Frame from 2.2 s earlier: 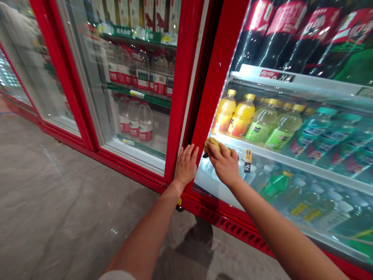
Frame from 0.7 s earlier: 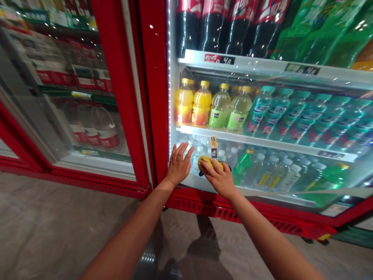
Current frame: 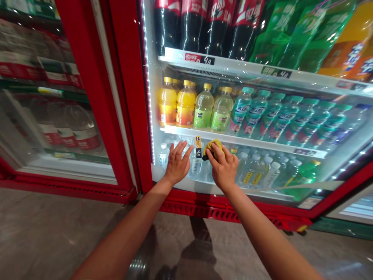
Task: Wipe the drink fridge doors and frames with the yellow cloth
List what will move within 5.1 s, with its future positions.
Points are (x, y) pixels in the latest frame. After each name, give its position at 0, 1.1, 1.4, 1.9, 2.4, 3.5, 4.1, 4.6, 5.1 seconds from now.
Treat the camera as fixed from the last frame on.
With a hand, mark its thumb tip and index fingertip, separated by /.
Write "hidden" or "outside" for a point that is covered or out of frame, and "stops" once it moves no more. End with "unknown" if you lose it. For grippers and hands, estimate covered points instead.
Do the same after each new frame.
yellow and black cleaning cloth: (213, 149) (235, 154) (257, 148) (284, 155) (295, 158) (286, 159) (290, 168) (281, 168) (294, 164)
left hand: (187, 159)/(193, 146) (214, 163)/(224, 152) (218, 163)/(229, 152) (230, 164)/(239, 150) (235, 166)/(245, 152) (234, 167)/(246, 155) (240, 170)/(255, 159) (250, 172)/(264, 161) (263, 174)/(282, 164)
right hand: (214, 159)/(206, 149) (235, 165)/(232, 154) (254, 160)/(250, 148) (274, 162)/(282, 150) (281, 165)/(297, 153) (276, 171)/(277, 158) (277, 177)/(290, 165) (279, 179)/(279, 164) (286, 179)/(291, 162)

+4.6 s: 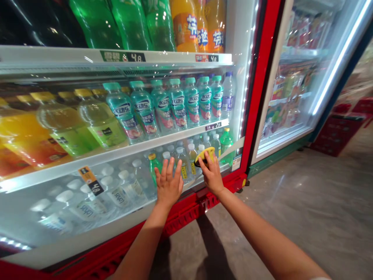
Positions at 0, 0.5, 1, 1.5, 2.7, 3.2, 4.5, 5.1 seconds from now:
yellow and black cleaning cloth: (204, 156) (213, 147) (222, 142) (235, 136) (247, 127) (248, 117) (234, 114) (215, 128)
left hand: (180, 176)/(182, 162) (194, 170)/(199, 155) (200, 166)/(208, 151) (205, 164)/(218, 153) (216, 153)/(229, 139) (217, 150)/(228, 137) (205, 149)/(214, 131) (194, 151)/(201, 131)
right hand: (208, 167)/(199, 155) (214, 163)/(208, 147) (220, 157)/(218, 141) (229, 148)/(235, 132) (241, 136)/(245, 125) (241, 127)/(246, 114) (231, 128)/(232, 110) (217, 141)/(210, 127)

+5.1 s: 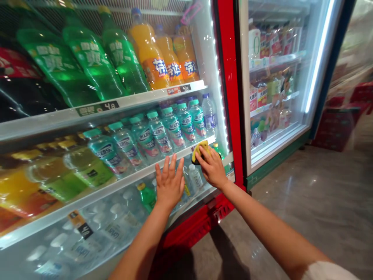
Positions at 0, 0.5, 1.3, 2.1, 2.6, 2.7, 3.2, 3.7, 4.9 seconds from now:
yellow and black cleaning cloth: (200, 151) (186, 150) (195, 149) (146, 169) (127, 180) (122, 194) (129, 187) (119, 185) (76, 228)
left hand: (183, 177)/(184, 159) (174, 182)/(172, 164) (141, 205)/(131, 189) (136, 212)/(124, 193) (124, 219)/(102, 202) (122, 220)/(100, 203) (118, 223)/(99, 206) (112, 230)/(89, 212) (61, 260)/(13, 257)
right hand: (205, 163)/(195, 152) (189, 163)/(178, 151) (191, 158)/(188, 145) (155, 185)/(137, 173) (137, 196)/(114, 186) (141, 202)/(113, 200) (142, 204)/(118, 202) (120, 205)/(103, 195) (85, 244)/(60, 248)

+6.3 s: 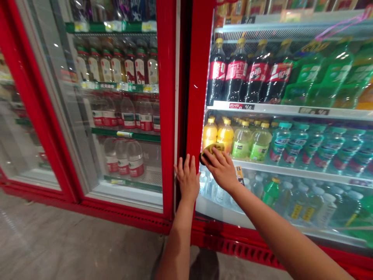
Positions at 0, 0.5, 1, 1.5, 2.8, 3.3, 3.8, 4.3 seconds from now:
yellow and black cleaning cloth: (212, 152) (208, 152) (196, 140) (201, 119) (235, 115) (247, 132) (274, 142) (312, 121)
left hand: (197, 172)/(194, 157) (196, 172)/(193, 159) (193, 174)/(191, 164) (195, 171)/(192, 160) (216, 143)/(214, 127) (231, 145)/(233, 128) (244, 149)/(247, 131) (255, 149)/(257, 130)
right hand: (208, 163)/(201, 157) (207, 163)/(198, 159) (196, 155)/(189, 152) (200, 138)/(191, 131) (229, 130)/(223, 120) (242, 147)/(235, 136) (267, 155)/(261, 145) (297, 135)/(295, 121)

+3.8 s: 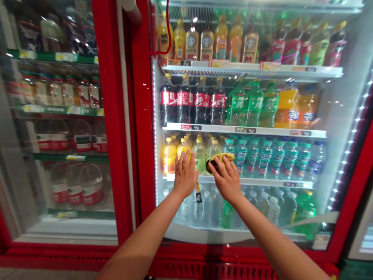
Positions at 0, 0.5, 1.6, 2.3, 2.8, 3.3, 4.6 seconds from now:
yellow and black cleaning cloth: (220, 160) (243, 142) (250, 142) (276, 145) (285, 134) (294, 143) (340, 153)
left hand: (196, 169)/(195, 153) (206, 168)/(203, 151) (230, 172)/(235, 155) (243, 168)/(250, 151) (253, 173)/(260, 152) (266, 175)/(276, 149) (289, 173)/(306, 152)
right hand: (216, 173)/(209, 164) (235, 153)/(231, 143) (244, 154)/(237, 144) (270, 158)/(265, 147) (279, 146)/(274, 134) (288, 155)/(281, 145) (330, 165)/(325, 151)

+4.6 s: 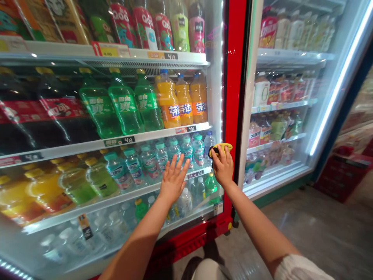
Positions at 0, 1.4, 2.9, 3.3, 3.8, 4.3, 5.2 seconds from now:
yellow and black cleaning cloth: (220, 149) (230, 125) (214, 131) (187, 141) (172, 152) (148, 153) (116, 142)
left hand: (184, 180)/(189, 160) (192, 167)/(201, 150) (164, 172)/(161, 150) (150, 171)/(142, 147) (150, 174)/(144, 150) (119, 186)/(118, 164) (80, 201)/(70, 178)
right hand: (215, 161)/(210, 151) (223, 136)/(221, 124) (208, 142)/(204, 132) (189, 152)/(180, 148) (174, 165)/(161, 158) (149, 169)/(135, 159) (112, 163)/(101, 145)

